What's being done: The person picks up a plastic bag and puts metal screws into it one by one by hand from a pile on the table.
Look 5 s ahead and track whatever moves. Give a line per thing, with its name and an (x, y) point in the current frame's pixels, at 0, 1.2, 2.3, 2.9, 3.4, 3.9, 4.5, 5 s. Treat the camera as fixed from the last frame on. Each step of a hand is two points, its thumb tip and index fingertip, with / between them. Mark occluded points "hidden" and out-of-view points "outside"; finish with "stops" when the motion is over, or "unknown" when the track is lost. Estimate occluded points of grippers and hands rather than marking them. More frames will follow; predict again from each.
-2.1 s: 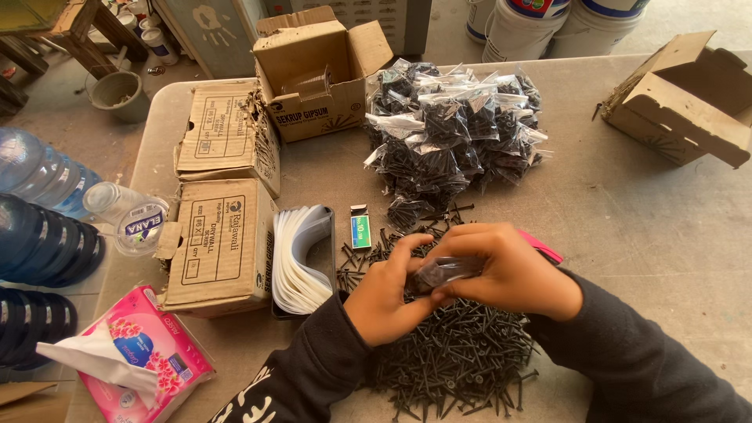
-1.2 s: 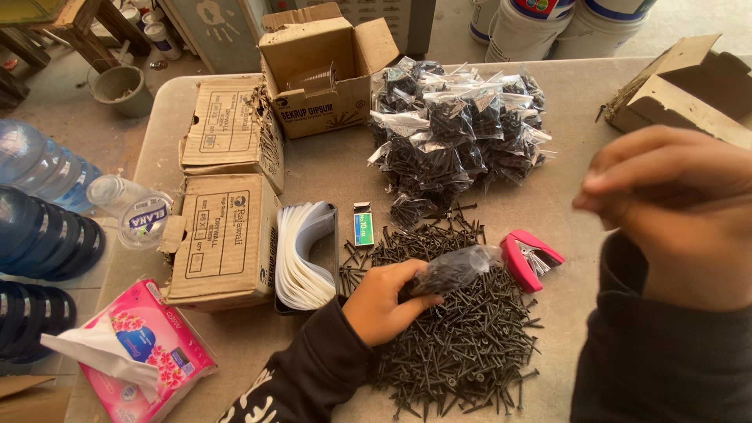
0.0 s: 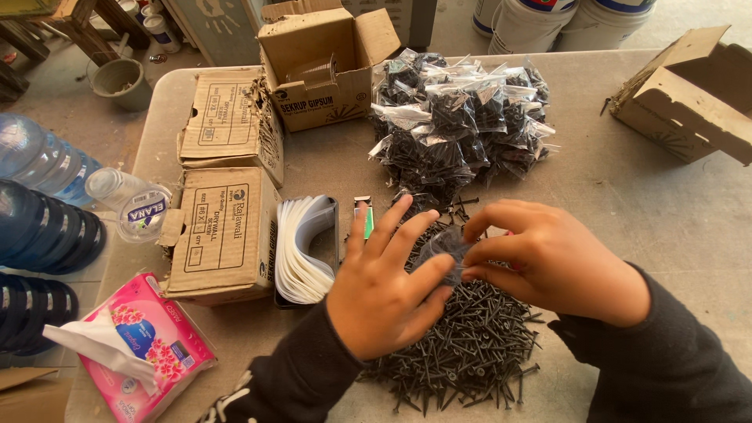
clear plastic bag filled with screws: (442, 255) (452, 275) (451, 267) (441, 266) (435, 266) (441, 266) (439, 278) (434, 284)
left hand: (447, 287)/(446, 263) (405, 251)/(417, 273) (437, 251)/(430, 248) (423, 249)/(422, 255) (449, 272)/(441, 239) (450, 257)/(439, 247) (435, 268)/(434, 241) (408, 254)/(421, 263)
right hand: (465, 272)/(477, 266) (496, 266)/(490, 266) (473, 258)/(477, 259) (469, 258)/(470, 255) (451, 261)/(446, 259) (453, 254)/(455, 236) (454, 262)/(459, 255) (457, 263)/(464, 275)

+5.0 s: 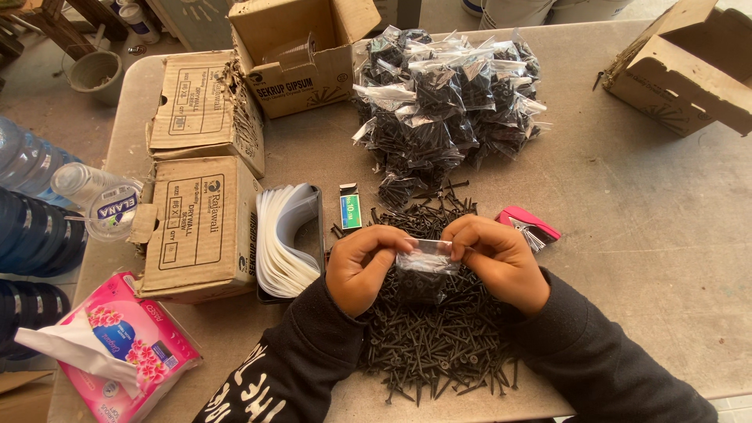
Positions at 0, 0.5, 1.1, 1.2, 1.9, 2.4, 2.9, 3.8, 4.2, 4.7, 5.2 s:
clear plastic bag filled with screws: (424, 273) (422, 268) (424, 274) (423, 274) (425, 273) (426, 275) (439, 271) (463, 272) (462, 281) (447, 274) (424, 258)
pink stapler: (529, 228) (529, 228) (529, 228) (529, 228) (529, 228) (529, 228) (529, 226) (525, 216) (470, 214) (457, 203) (450, 214)
left hand: (396, 243)/(410, 251) (404, 244)/(401, 227) (403, 247)/(411, 251) (400, 245)/(413, 250) (401, 245)/(416, 246) (415, 250)/(416, 240) (433, 245)/(438, 241) (461, 244)/(468, 243) (453, 261)/(465, 253) (433, 251)/(439, 250) (414, 237)/(411, 233)
right hand: (447, 250)/(455, 261) (442, 254)/(443, 238) (451, 253)/(446, 260) (454, 256)/(446, 259) (450, 250)/(443, 257) (449, 255)/(446, 247) (498, 240)/(503, 232) (535, 214)/(534, 218) (466, 217)/(450, 211) (480, 210)/(469, 212) (469, 240)/(465, 223)

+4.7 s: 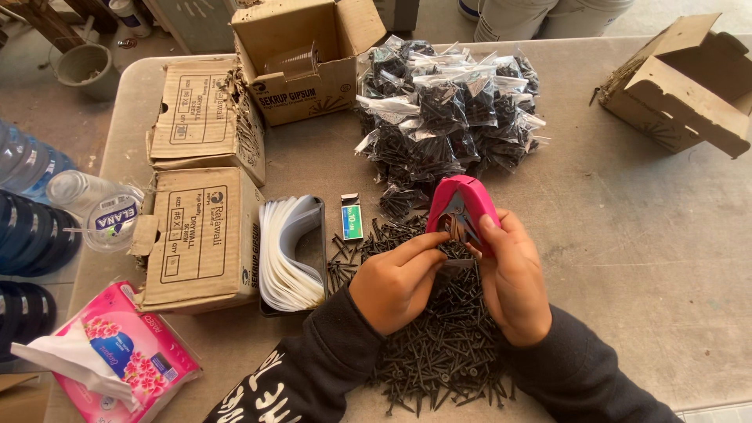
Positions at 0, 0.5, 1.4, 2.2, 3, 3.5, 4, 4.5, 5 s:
clear plastic bag filled with screws: (452, 282) (427, 268) (421, 269) (408, 267) (423, 269) (425, 265) (426, 262) (432, 249) (453, 163)
pink stapler: (463, 213) (456, 223) (445, 225) (443, 233) (455, 240) (454, 249) (531, 201) (513, 244) (513, 244)
left hand: (438, 259)/(444, 258) (419, 245)/(416, 241) (419, 246)/(420, 242) (455, 271)/(423, 217) (448, 277)/(434, 242) (428, 257)/(435, 231) (417, 248)/(424, 246) (409, 230)/(413, 228) (462, 212)/(438, 164)
right hand: (484, 217)/(473, 219) (473, 247)/(469, 229) (443, 240)/(452, 221) (435, 256)/(442, 210) (440, 220)/(436, 230) (444, 248)/(444, 187) (510, 201)/(497, 179) (450, 255)/(460, 201) (445, 197)/(469, 135)

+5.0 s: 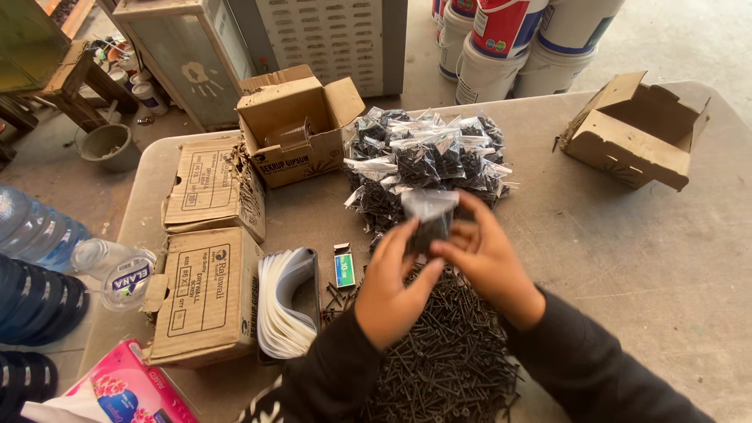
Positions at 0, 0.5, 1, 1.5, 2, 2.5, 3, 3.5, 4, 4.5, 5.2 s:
clear plastic bag filled with screws: (428, 221) (429, 155) (420, 144) (439, 153) stops
small clear plastic bag: hidden hidden hidden hidden hidden hidden (405, 388) (434, 303) (424, 272) (437, 275) (445, 302)
left hand: (441, 261)/(420, 222) (432, 201)/(426, 165) (430, 199)/(417, 159) (335, 276)/(320, 239) (310, 336)/(281, 304) (309, 337)/(285, 301) (394, 379)/(395, 310) (387, 302)/(389, 300) (474, 316)/(446, 300) (435, 290)/(443, 292) (435, 300)/(442, 308)
right hand: (429, 250)/(448, 196) (447, 200)/(433, 157) (440, 200)/(421, 151) (363, 282)/(347, 266) (292, 322)/(302, 322) (295, 326)/(300, 323) (428, 350)/(435, 380) (475, 285)/(464, 252) (448, 297)/(454, 291) (446, 307)/(445, 287) (458, 301)/(457, 278)

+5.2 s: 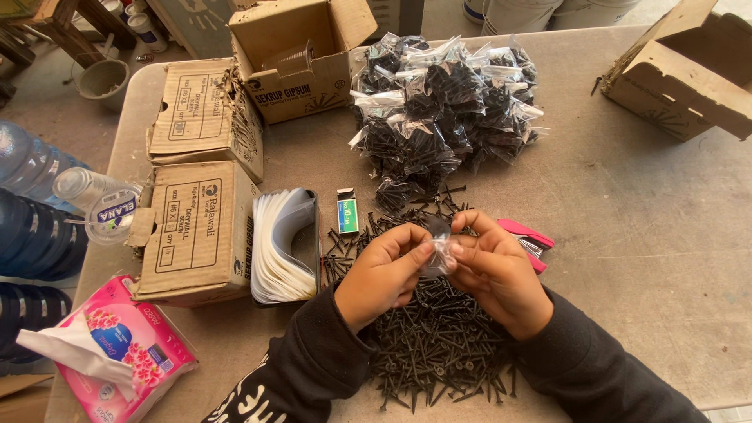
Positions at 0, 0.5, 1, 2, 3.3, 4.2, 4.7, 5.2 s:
small clear plastic bag: (437, 249) (439, 227) (431, 234) (426, 290) (399, 247) (397, 264) (415, 266) (431, 242)
left hand: (427, 246)/(434, 255) (420, 235)/(442, 208) (426, 244)/(431, 219) (432, 302)/(444, 245) (422, 276)/(399, 235) (429, 284)/(409, 239) (423, 280)/(410, 236) (428, 304)/(380, 199)
right hand: (452, 248)/(454, 224) (464, 234)/(473, 219) (444, 235)/(453, 226) (432, 293)/(430, 280) (450, 270)/(447, 266) (414, 262)/(405, 263) (434, 286)/(407, 255) (452, 250)/(438, 213)

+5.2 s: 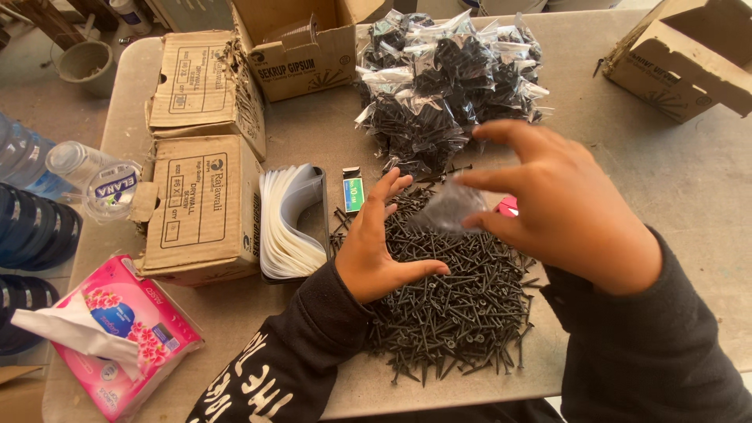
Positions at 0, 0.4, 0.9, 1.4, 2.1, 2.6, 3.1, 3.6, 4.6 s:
small clear plastic bag: (449, 211) (446, 221) (400, 201) (404, 206) (415, 213) (422, 219) (421, 227) (438, 234) (417, 211)
black metal screw: hidden hidden hidden (459, 251) (474, 233) hidden hidden hidden hidden
left hand: (444, 275)/(396, 169) (446, 270)/(409, 177) (418, 216)/(409, 191) (419, 222)/(408, 192) (426, 232)/(418, 204) (433, 237)/(426, 208) (429, 232)/(435, 208) (444, 283)/(430, 190) (429, 235)/(425, 207)
right hand: (471, 220)/(456, 183) (460, 234)/(457, 195) (455, 279)/(447, 255) (463, 249)/(460, 249) (465, 255)/(463, 228) (435, 208)/(437, 192) (440, 225)/(427, 230) (456, 251)/(437, 227) (484, 257)/(475, 254)

